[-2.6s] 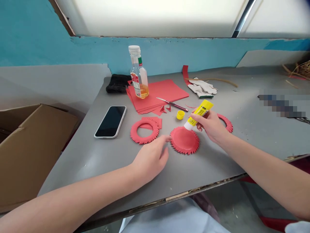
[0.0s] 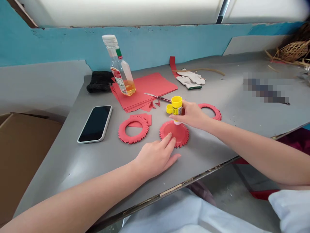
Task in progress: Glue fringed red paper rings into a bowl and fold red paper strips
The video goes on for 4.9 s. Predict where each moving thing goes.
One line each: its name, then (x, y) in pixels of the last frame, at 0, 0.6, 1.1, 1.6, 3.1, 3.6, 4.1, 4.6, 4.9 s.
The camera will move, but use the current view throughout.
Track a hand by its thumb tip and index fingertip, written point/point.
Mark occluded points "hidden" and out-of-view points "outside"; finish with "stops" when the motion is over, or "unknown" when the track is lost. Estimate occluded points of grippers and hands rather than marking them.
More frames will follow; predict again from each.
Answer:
yellow glue stick: (177, 108) (174, 112) (178, 115) (180, 115) (194, 128) (193, 121) (194, 125) (193, 126) (191, 123)
left hand: (178, 156)/(173, 141) (175, 153)/(173, 140) (175, 152)/(173, 140) (175, 153)/(174, 140) (173, 149)/(173, 142) stops
right hand: (172, 116)/(174, 111) (171, 120)/(174, 115) (172, 125)/(175, 119) (174, 125)/(177, 119) (186, 139)/(189, 135) (185, 132)/(187, 128) (186, 131)/(188, 126) (185, 134)/(187, 130) (184, 133)/(187, 127)

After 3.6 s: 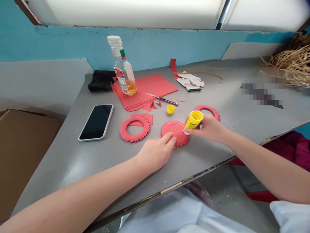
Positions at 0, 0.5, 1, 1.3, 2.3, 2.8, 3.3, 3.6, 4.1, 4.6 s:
yellow glue stick: (193, 121) (195, 125) (193, 126) (192, 123) (181, 134) (172, 130) (169, 125) (175, 133) (172, 133) (185, 108)
left hand: (172, 147)/(174, 141) (172, 146)/(173, 141) (172, 147)/(173, 140) (172, 147)/(174, 141) (173, 144)/(166, 117) (172, 144)/(167, 118) (172, 145)/(168, 120) (172, 144)/(165, 114) (171, 143)/(167, 116) (173, 146)/(163, 111)
right hand: (186, 132)/(188, 127) (187, 131)/(189, 126) (186, 134)/(188, 129) (185, 132)/(187, 127) (175, 146)/(179, 141) (168, 140)/(170, 136) (166, 136)/(167, 132) (169, 144)/(172, 139) (167, 143)/(171, 139) (176, 121)/(176, 110)

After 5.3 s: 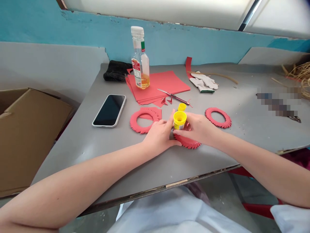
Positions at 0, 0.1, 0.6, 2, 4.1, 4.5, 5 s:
yellow glue stick: (180, 121) (179, 124) (183, 128) (210, 137) (213, 134) (200, 134) (200, 115)
left hand: (181, 143)/(178, 127) (181, 143)/(178, 128) (181, 142)/(180, 119) (182, 143)/(178, 110) stops
right hand: (177, 132)/(179, 128) (177, 134)/(179, 129) (179, 140)/(183, 134) (199, 147)/(198, 140) (207, 148)/(200, 140) (198, 147)/(195, 142) (195, 126)/(194, 120)

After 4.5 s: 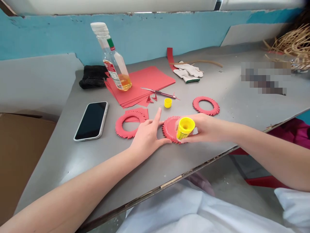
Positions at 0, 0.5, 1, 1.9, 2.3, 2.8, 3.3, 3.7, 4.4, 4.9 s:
yellow glue stick: (185, 129) (184, 108) (174, 110) (173, 106) (168, 123) (172, 120) (169, 128) (180, 133) (202, 116) (197, 123)
left hand: (172, 140)/(162, 107) (172, 140)/(162, 107) (171, 140)/(162, 107) (172, 140)/(162, 107) (170, 140)/(166, 121) (171, 140)/(162, 108) stops
right hand: (185, 142)/(181, 138) (181, 120)/(179, 115) (172, 122)/(172, 116) (171, 117)/(170, 109) (167, 135)/(166, 128) (172, 134)/(169, 128) (172, 140)/(169, 137) (182, 144)/(177, 142) (200, 131)/(192, 122) (194, 134)/(190, 127)

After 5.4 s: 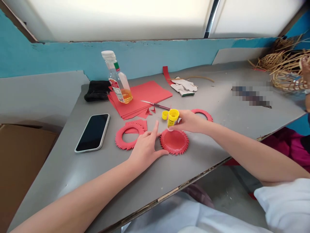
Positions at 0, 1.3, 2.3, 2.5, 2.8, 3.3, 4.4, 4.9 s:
yellow glue stick: (172, 119) (179, 118) (166, 124) (179, 96) (168, 103) (168, 104) stops
fringed red paper ring: (130, 136) (130, 136) (130, 136) (130, 136) (130, 136) (130, 136) (171, 134) (175, 137)
left hand: (168, 151)/(159, 120) (169, 151)/(160, 121) (168, 152)/(157, 120) (168, 152)/(156, 120) (169, 152)/(156, 120) (169, 152)/(156, 120) (169, 154)/(167, 151) (174, 150)/(173, 147)
right hand: (172, 130)/(170, 123) (176, 125)/(178, 121) (165, 128)/(167, 123) (168, 107)/(173, 102) (163, 108)/(168, 105) (163, 108)/(167, 104) (183, 124)/(179, 117) (180, 130)/(179, 125)

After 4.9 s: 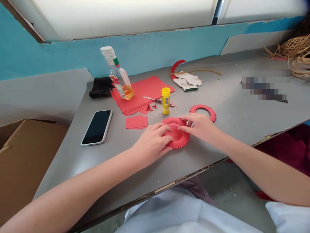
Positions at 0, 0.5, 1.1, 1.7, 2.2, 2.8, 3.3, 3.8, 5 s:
fringed red paper ring: (174, 133) (173, 133) (172, 134) (171, 134) (171, 134) (171, 133) (169, 125) (168, 120) (168, 120)
fringed red paper bowl base: (175, 135) (174, 135) (173, 135) (171, 135) (171, 135) (171, 133) (169, 125) (168, 121) (169, 121)
left hand: (171, 146)/(171, 143) (173, 147)/(171, 143) (172, 148)/(171, 143) (167, 149)/(164, 116) (168, 148)/(165, 117) (168, 147)/(167, 117) (161, 124)/(161, 120) (160, 123)/(158, 118) (160, 126)/(160, 116)
right hand: (179, 127)/(178, 121) (178, 125)/(176, 122) (177, 125)/(175, 124) (177, 126)/(175, 126) (176, 126)/(174, 125) (177, 123)/(174, 114) (179, 117)/(176, 105) (179, 117)/(175, 113) (181, 118)/(176, 111)

